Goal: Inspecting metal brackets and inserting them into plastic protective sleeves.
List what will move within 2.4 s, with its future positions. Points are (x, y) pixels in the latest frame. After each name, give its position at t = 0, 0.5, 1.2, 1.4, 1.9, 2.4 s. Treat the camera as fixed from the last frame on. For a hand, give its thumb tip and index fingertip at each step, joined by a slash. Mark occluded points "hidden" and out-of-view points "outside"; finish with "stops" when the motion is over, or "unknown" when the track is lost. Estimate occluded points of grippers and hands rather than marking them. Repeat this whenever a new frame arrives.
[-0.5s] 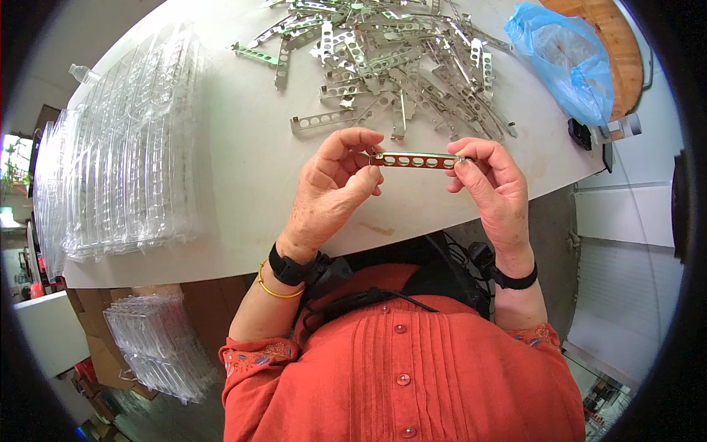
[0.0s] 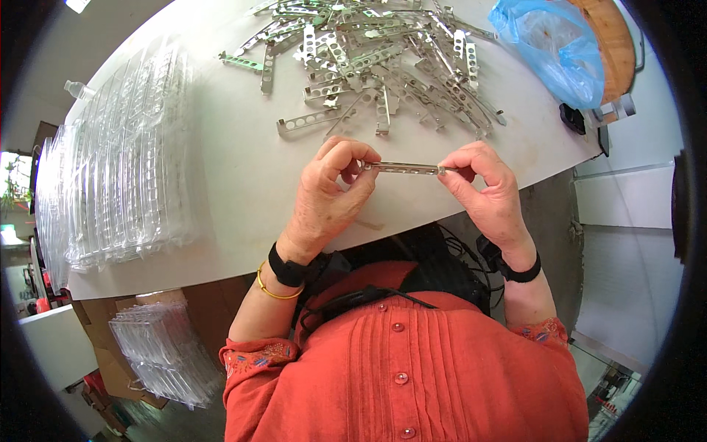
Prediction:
perforated metal bracket: (404, 168) (404, 184) (407, 188) (408, 187) (400, 187) (360, 172)
left hand: (371, 171)/(373, 162) (376, 184)/(380, 177) (377, 203)/(382, 193) (376, 204)/(381, 194) (361, 196)/(366, 189) (336, 191)/(336, 180)
right hand: (448, 175)/(449, 168) (446, 192)/(449, 187) (446, 194)/(448, 187) (446, 194)/(445, 187) (440, 193)/(442, 183) (578, 161)/(609, 174)

